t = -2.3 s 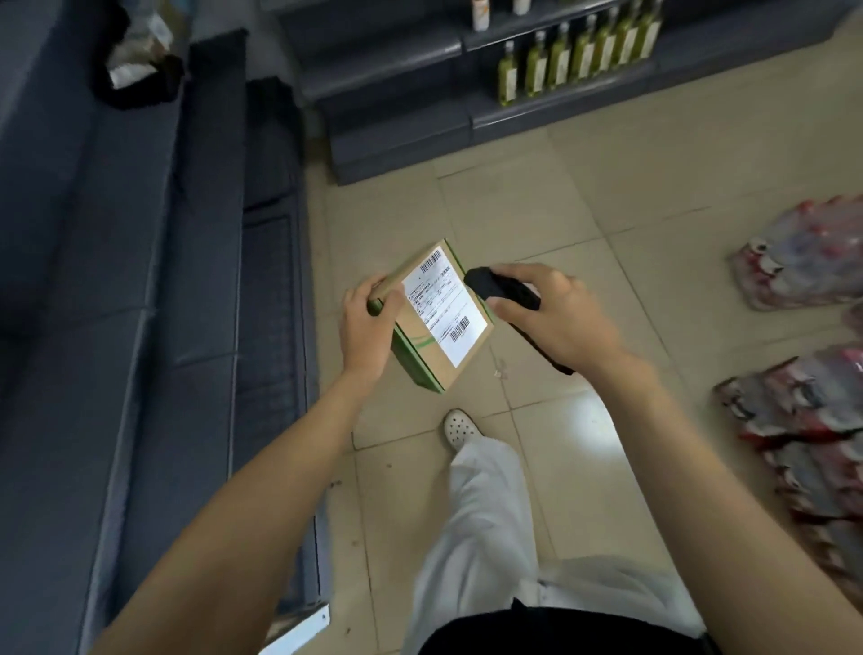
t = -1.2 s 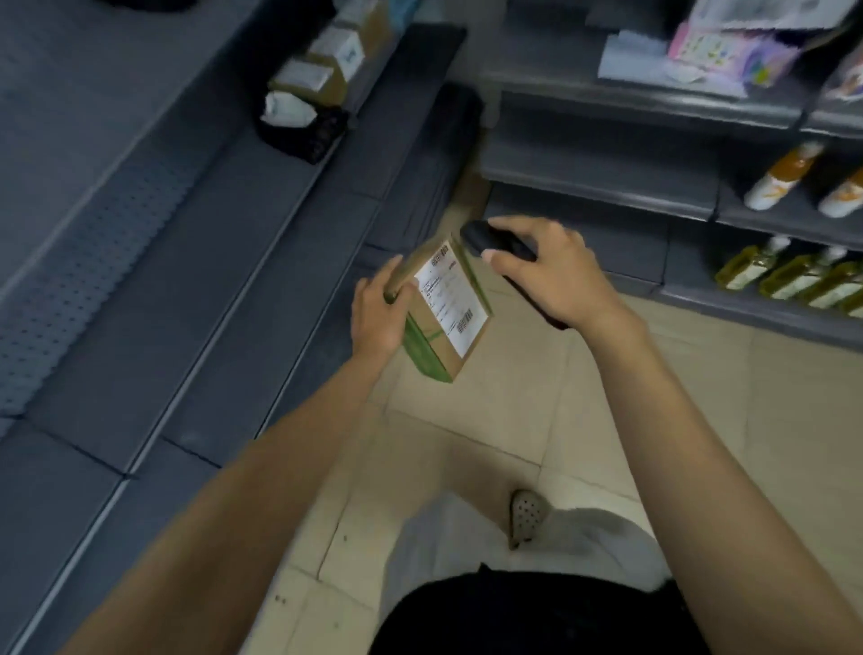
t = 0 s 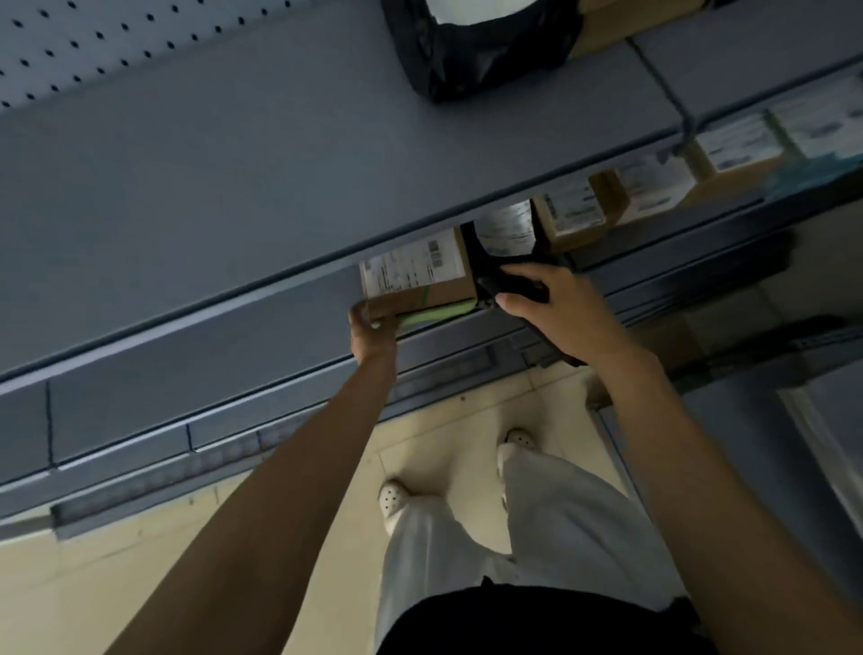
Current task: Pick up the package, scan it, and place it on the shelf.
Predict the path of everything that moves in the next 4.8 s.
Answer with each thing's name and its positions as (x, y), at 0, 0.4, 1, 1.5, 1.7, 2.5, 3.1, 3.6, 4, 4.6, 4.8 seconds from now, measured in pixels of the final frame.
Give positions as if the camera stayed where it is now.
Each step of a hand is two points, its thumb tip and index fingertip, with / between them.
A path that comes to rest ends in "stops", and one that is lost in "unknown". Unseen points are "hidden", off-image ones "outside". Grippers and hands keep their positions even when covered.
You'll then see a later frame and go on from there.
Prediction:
cardboard box with green edge: (418, 280) (422, 272) (405, 261) stops
black handheld scanner: (522, 293) (532, 291) (451, 346) outside outside outside outside outside outside outside outside
left hand: (390, 318)/(370, 302) (425, 329)/(406, 299) (383, 390)/(351, 347) outside outside outside outside outside outside outside outside
right hand: (499, 295)/(499, 267) (515, 301)/(507, 273) (438, 359)/(426, 324) outside outside outside outside outside outside outside outside

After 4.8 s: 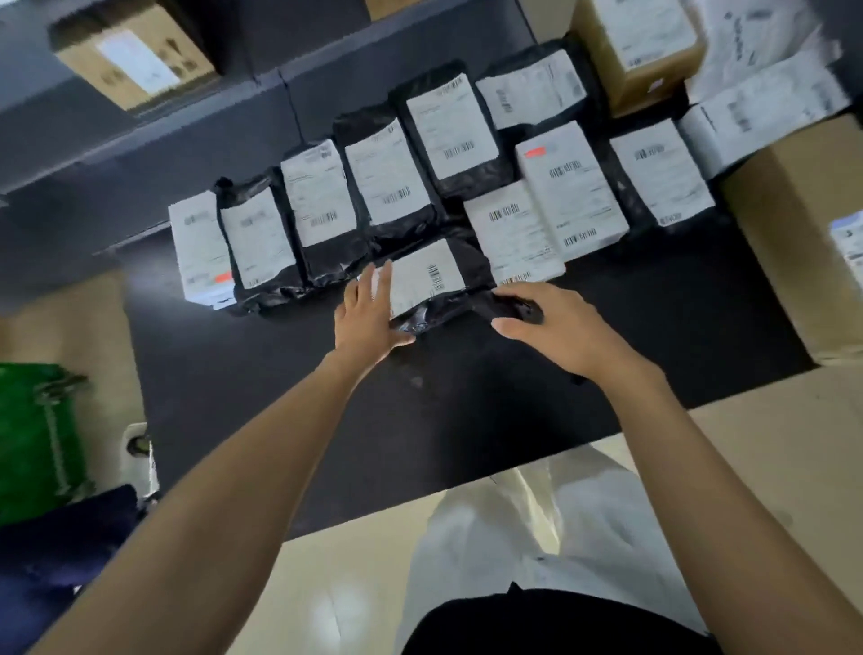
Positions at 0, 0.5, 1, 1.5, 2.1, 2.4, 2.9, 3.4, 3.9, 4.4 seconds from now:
black handheld scanner: (518, 311) (545, 311) (515, 344) (447, 305) (395, 326) (431, 324) (854, 471) outside outside hidden
black bag package with white label: (431, 284) (434, 294) (418, 302) (354, 128) (333, 133) (376, 140) (658, 198) outside outside outside
left hand: (411, 338)/(385, 264) (420, 349)/(399, 254) (385, 354)/(370, 262) (318, 200)/(275, 32) (296, 216)/(250, 56) (334, 220)/(307, 66) (566, 253)/(668, 106) outside outside unknown
right hand: (496, 319)/(495, 286) (528, 318)/(535, 284) (490, 354)/(502, 306) (427, 322)/(449, 245) (372, 339)/(394, 264) (425, 351)/(450, 279) (820, 458)/outside outside outside unknown

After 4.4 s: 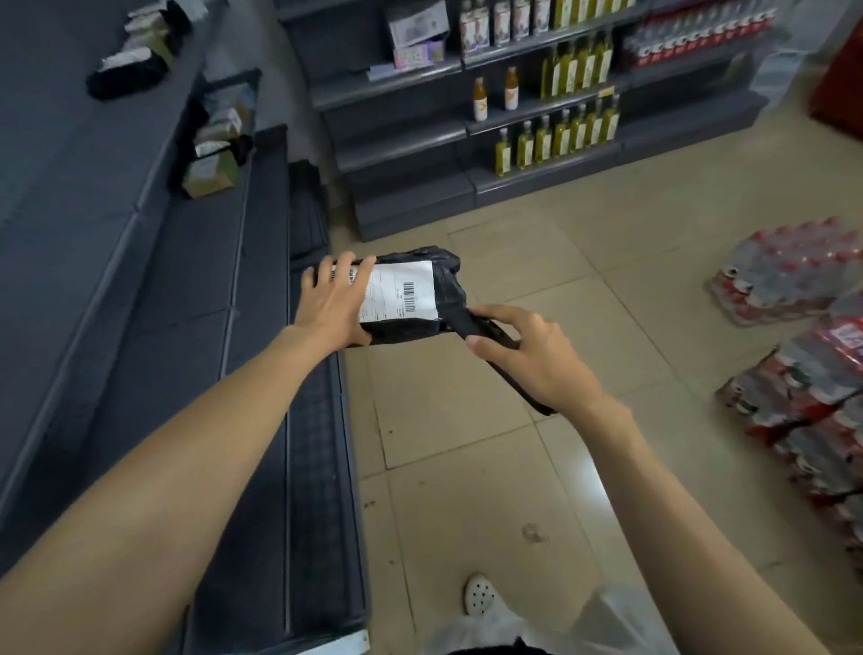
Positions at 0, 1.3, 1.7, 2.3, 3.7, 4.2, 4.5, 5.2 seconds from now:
black handheld scanner: (488, 335) (232, 45) (195, 56) (160, 39) (318, 110) (322, 223) (230, 370) outside
black bag package with white label: (399, 294) (176, 60) (143, 90) (138, 84) hidden hidden hidden hidden
left hand: (370, 343)/(368, 256) (176, 94)/(146, 38) (129, 105)/(129, 85) (117, 101)/(106, 73) (395, 172)/(376, 169) (408, 295)/(391, 309) (372, 466)/(343, 511) unknown
right hand: (470, 336)/(469, 307) (217, 39)/(214, 34) (187, 52)/(184, 49) (154, 35)/(145, 36) (324, 100)/(311, 112) (330, 211)/(315, 236) (242, 355)/(211, 401) unknown

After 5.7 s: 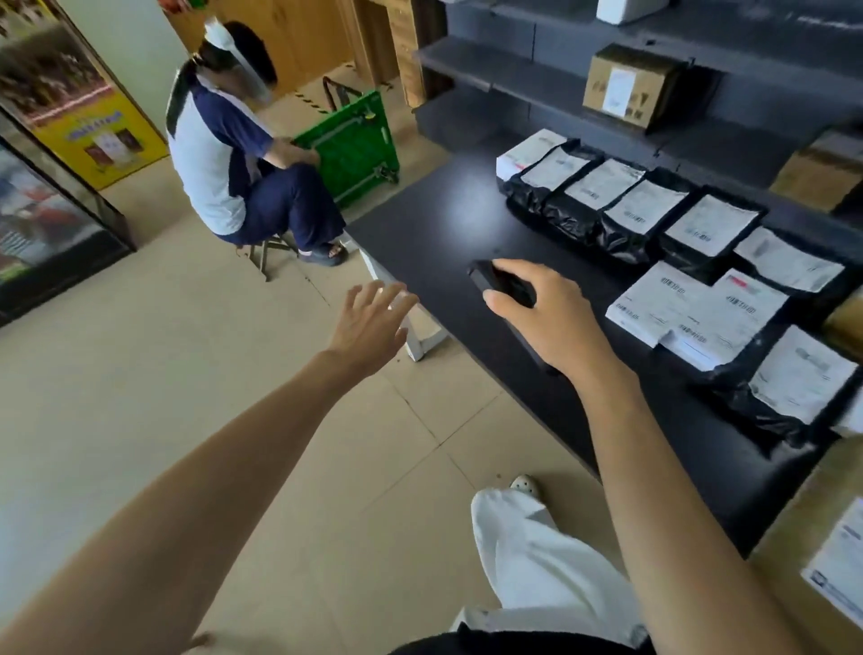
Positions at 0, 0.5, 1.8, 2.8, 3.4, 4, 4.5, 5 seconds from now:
black handheld scanner: (507, 289) (546, 147) (540, 135) (594, 43) (599, 79) (578, 84) (543, 245) (408, 621)
white box with red mark: (529, 154) (529, 154) (524, 141) (594, 22) (617, 28) (602, 42) (608, 216) (558, 583)
left hand: (402, 330)/(410, 297) (478, 194)/(483, 184) (510, 178)/(521, 140) (539, 90)/(570, 16) (550, 100)/(590, 20) (538, 109)/(581, 33) (538, 228)/(603, 194) (493, 504)/(585, 538)
right hand: (489, 288)/(494, 257) (534, 146)/(547, 131) (531, 127)/(551, 129) (576, 36)/(611, 17) (579, 69)/(619, 53) (561, 70)/(604, 56) (531, 227)/(576, 234) (404, 592)/(453, 625)

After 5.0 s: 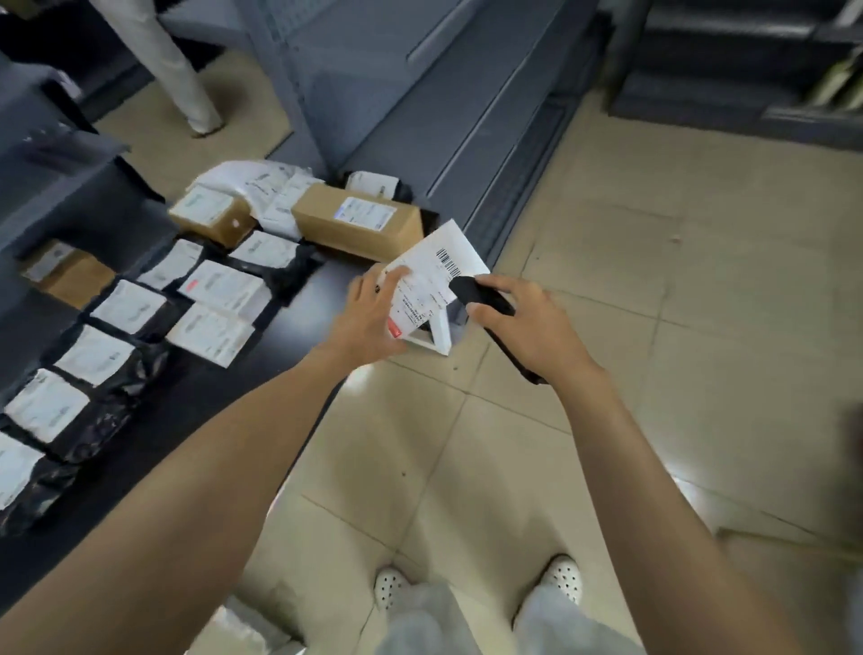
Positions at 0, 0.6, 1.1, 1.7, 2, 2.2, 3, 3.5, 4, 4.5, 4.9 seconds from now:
black handheld scanner: (487, 303) (839, 142) outside outside outside outside outside outside outside outside outside
white box with red mark: (433, 277) (756, 118) outside outside outside outside outside outside outside hidden hidden
left hand: (411, 344)/(403, 274) (685, 200)/(709, 123) (725, 20)/outside outside outside outside outside outside outside outside (728, 1)/outside
right hand: (474, 306)/(473, 280) (826, 136)/(820, 117) outside outside outside outside outside outside outside outside outside

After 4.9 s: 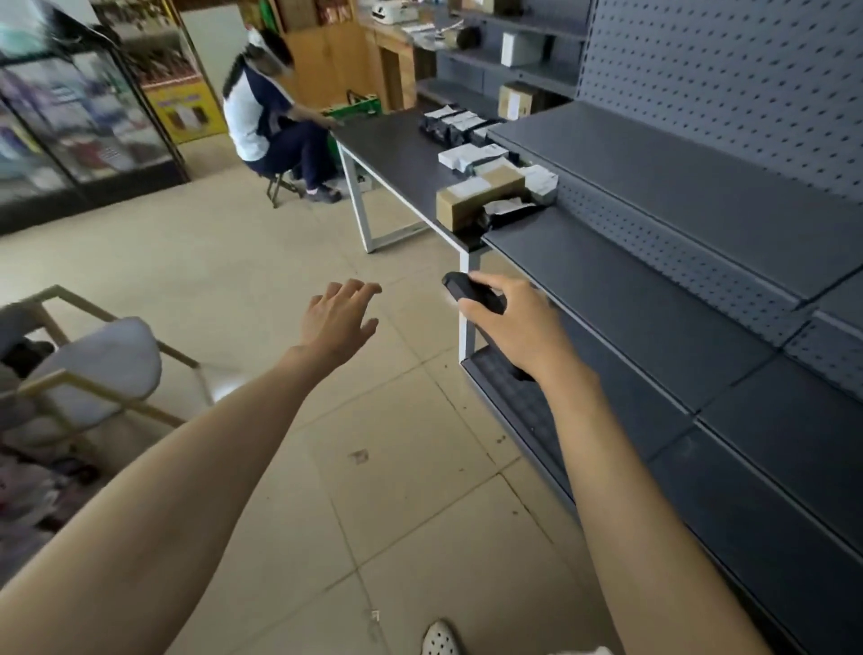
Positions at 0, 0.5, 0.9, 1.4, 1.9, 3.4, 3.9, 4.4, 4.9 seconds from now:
black handheld scanner: (479, 298) (415, 228) (396, 140) (376, 99) (396, 91) (436, 94) (432, 57) (422, 15) (419, 13)
black bag package with white label: (440, 118) (440, 118) (440, 118) (440, 118) (440, 118) (437, 114) (442, 68) (445, 18) (441, 14)
left hand: (374, 319)/(375, 288) (353, 253)/(354, 236) (352, 159)/(351, 146) (343, 117)/(346, 108) (373, 94)/(377, 92) (428, 125)/(441, 109) (429, 88)/(442, 58) (431, 44)/(443, 1) (427, 41)/outside
right hand: (467, 296)/(469, 268) (404, 222)/(410, 213) (386, 134)/(391, 132) (366, 94)/(374, 92) (388, 86)/(397, 86) (433, 89)/(444, 94) (427, 54)/(439, 55) (418, 11)/(430, 9) (413, 10)/(425, 9)

